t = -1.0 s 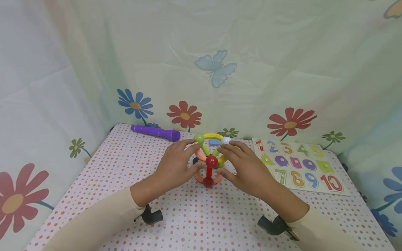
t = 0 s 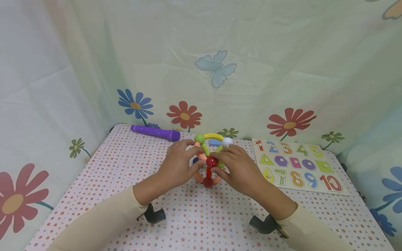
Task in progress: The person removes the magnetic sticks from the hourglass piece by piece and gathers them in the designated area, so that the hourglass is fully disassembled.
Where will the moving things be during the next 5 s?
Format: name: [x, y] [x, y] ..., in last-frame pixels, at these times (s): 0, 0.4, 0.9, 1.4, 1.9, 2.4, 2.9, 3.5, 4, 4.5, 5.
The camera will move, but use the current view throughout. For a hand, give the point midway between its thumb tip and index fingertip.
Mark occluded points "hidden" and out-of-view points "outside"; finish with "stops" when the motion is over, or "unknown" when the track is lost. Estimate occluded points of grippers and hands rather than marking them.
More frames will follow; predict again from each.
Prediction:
pink curved magnetic stick: [200, 155] [199, 155] [196, 159] [182, 162] [167, 168] [153, 172] [146, 176] [143, 177] hidden hidden hidden
left hand: [212, 158] [212, 160] [208, 160] [194, 164] [179, 169] [164, 173] [157, 176] [153, 177] [171, 160] [198, 146] [211, 141]

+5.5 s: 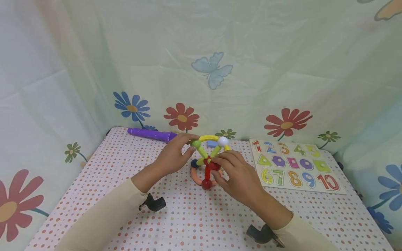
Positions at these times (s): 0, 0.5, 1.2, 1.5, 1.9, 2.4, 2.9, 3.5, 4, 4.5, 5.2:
red magnetic ball: [215, 165] [224, 163] [232, 157] [232, 154] stops
yellow curved magnetic stick: [227, 148] [227, 147] [226, 144] stops
left hand: [206, 144] [202, 149] [200, 158] [199, 161] [199, 165] [199, 155] [219, 145] [223, 147] stops
right hand: [221, 167] [234, 167] [243, 160] [243, 156] [242, 153] [238, 151] stops

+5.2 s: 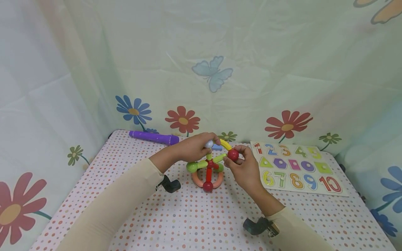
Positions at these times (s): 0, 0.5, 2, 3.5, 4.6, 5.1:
red magnetic ball: [233, 155] [233, 155] [234, 156] [246, 148] [244, 151] [243, 152]
right hand: [238, 155] [238, 155] [238, 155] [254, 148] [252, 150] [252, 150]

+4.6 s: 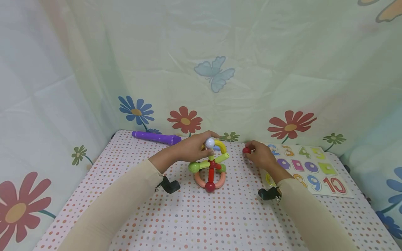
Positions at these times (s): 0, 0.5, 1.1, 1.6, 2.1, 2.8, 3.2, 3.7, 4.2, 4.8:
short light green magnetic stick: [222, 158] [222, 158] [222, 158] [222, 158] [221, 158] [221, 159] [222, 160] [233, 164] [244, 175] [258, 192]
right hand: [254, 150] [254, 151] [249, 150] [236, 160] [231, 159] [230, 159] [231, 160] [242, 166] [253, 177] [266, 194]

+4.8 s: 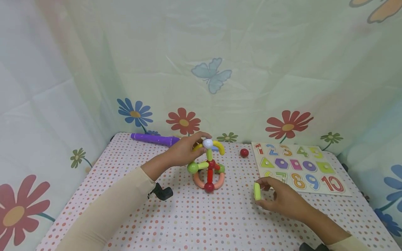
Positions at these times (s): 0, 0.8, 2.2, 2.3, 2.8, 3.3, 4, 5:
short light green magnetic stick: [257, 192] [266, 207] hidden hidden hidden hidden hidden [267, 210]
yellow curved magnetic stick: [219, 146] [219, 146] [219, 146] [219, 146] [219, 146] [219, 146] [210, 145] hidden
left hand: [217, 144] [218, 144] [218, 141] [217, 141] [218, 140] [216, 140] [209, 144] [205, 150]
right hand: [264, 193] [273, 209] [215, 173] [211, 172] [202, 169] [204, 171] [215, 174] [237, 163]

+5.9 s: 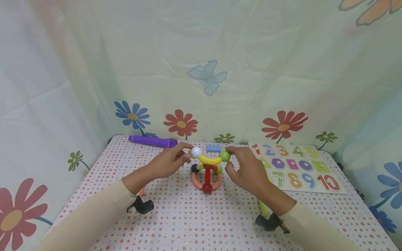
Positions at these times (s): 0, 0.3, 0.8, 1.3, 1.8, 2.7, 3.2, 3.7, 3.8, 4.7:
yellow curved magnetic stick: hidden hidden hidden [199, 146] [194, 143] [177, 159] [172, 175] [170, 181] [170, 181] [162, 181]
left hand: [201, 153] [202, 152] [203, 151] [203, 151] [202, 151] [188, 166] [182, 184] [180, 190] [180, 190] [175, 181]

